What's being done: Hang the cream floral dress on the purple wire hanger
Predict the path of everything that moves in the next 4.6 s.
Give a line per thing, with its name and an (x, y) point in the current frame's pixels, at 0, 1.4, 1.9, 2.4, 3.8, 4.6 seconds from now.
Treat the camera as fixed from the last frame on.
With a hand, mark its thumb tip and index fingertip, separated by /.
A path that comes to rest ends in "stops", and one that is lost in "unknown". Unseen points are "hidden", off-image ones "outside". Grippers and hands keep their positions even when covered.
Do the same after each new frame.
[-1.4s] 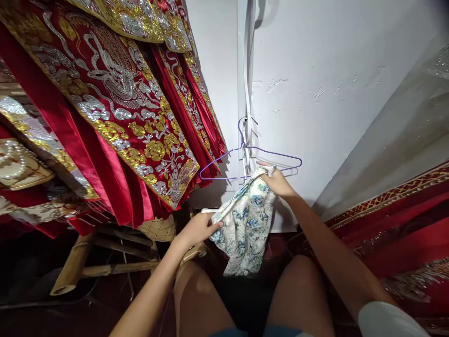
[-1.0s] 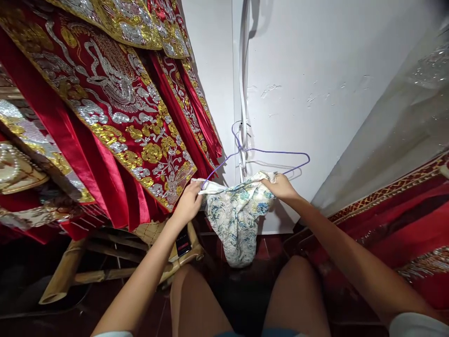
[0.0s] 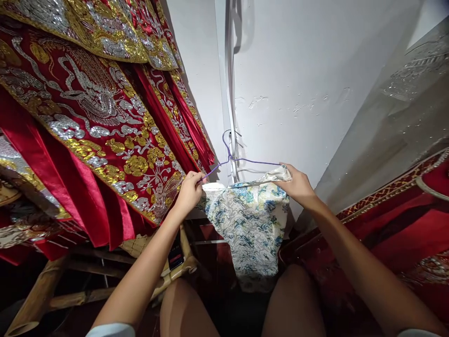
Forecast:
cream floral dress: (249, 225) (244, 212) (192, 278) (229, 220) (222, 221) (220, 221)
purple wire hanger: (237, 168) (212, 163) (203, 221) (248, 170) (233, 175) (233, 175)
left hand: (200, 184)/(205, 186) (197, 170)/(191, 183) (234, 190)/(243, 204) unknown
right hand: (273, 180)/(278, 164) (292, 164)/(264, 168) (250, 239)/(248, 203) (273, 197)/(281, 171) (243, 245)/(245, 250) (243, 245)/(243, 251)

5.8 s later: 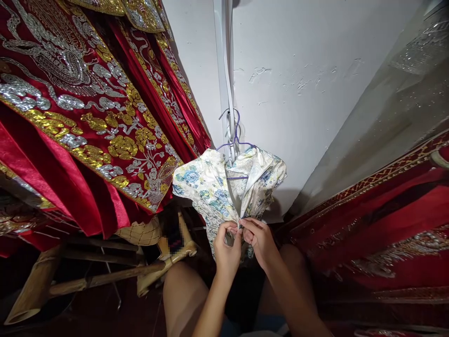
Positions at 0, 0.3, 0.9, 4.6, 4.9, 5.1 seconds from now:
cream floral dress: (229, 197) (228, 197) (230, 198) (219, 232) (238, 259) (239, 243)
left hand: (240, 229)/(237, 229) (238, 231)/(236, 231) (240, 235)/(238, 240) (166, 236)/(190, 231) (226, 217)/(238, 226) (225, 231)/(213, 237)
right hand: (240, 220)/(241, 226) (240, 213)/(242, 218) (240, 177)/(243, 182) (221, 194)/(213, 222) unknown

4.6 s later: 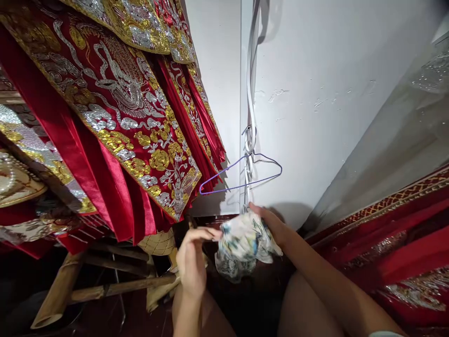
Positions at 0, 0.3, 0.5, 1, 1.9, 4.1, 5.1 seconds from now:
cream floral dress: (244, 243) (263, 273) (261, 257) (267, 254) (250, 224) (261, 226) (236, 272)
purple wire hanger: (243, 172) (243, 172) (243, 172) (243, 172) (243, 172) (253, 167) hidden
left hand: (199, 243)/(220, 240) (250, 228)/(260, 238) (245, 243)/(232, 248) (259, 255)/(256, 247) (200, 202)/(208, 201) (213, 169)/(212, 174) unknown

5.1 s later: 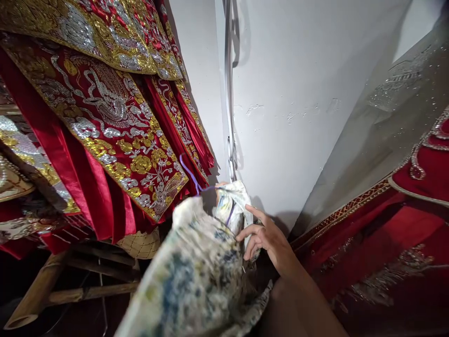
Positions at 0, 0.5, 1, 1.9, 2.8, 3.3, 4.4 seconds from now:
cream floral dress: (200, 267) (218, 215) (223, 223) (220, 224) (235, 214) (232, 216) (236, 214)
right hand: (256, 228)/(245, 207) (274, 245)/(259, 246) (242, 248)/(244, 250) (240, 253)/(244, 260) (244, 255)/(246, 262) (244, 252)/(244, 258) (242, 225)/(242, 228)

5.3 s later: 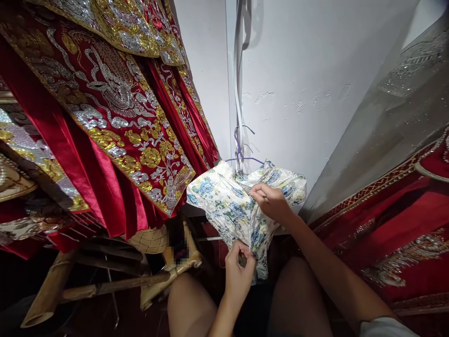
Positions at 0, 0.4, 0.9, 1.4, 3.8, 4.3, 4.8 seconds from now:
cream floral dress: (246, 212) (247, 214) (247, 214) (254, 213) hidden (249, 260) (244, 257)
left hand: (249, 254)/(250, 258) (251, 257)/(250, 262) (261, 267)/(261, 269) (245, 186)/(243, 174) (320, 283)/(322, 273) (250, 209)/(265, 219) (227, 238)/(205, 248)
right hand: (253, 193)/(252, 197) (250, 186)/(249, 189) (254, 168)/(254, 171) (257, 177)/(256, 179) unknown

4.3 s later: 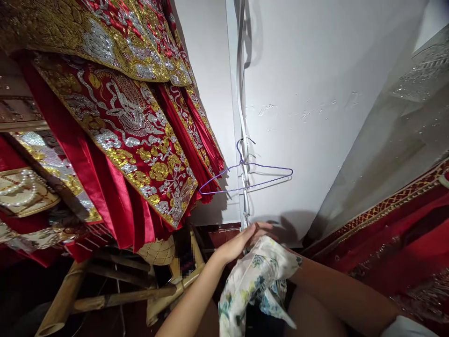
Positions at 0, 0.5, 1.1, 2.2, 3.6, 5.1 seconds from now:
cream floral dress: (256, 279) (252, 274) (249, 232) (259, 233) (260, 230) (246, 226)
purple wire hanger: (246, 176) (246, 176) (246, 176) (260, 179) (250, 175) (251, 166)
left hand: (256, 223)/(272, 233) (233, 253)/(211, 263) (213, 224)/(207, 232) (217, 186)/(224, 188) (229, 172)/(229, 173) (221, 224)/(224, 220)

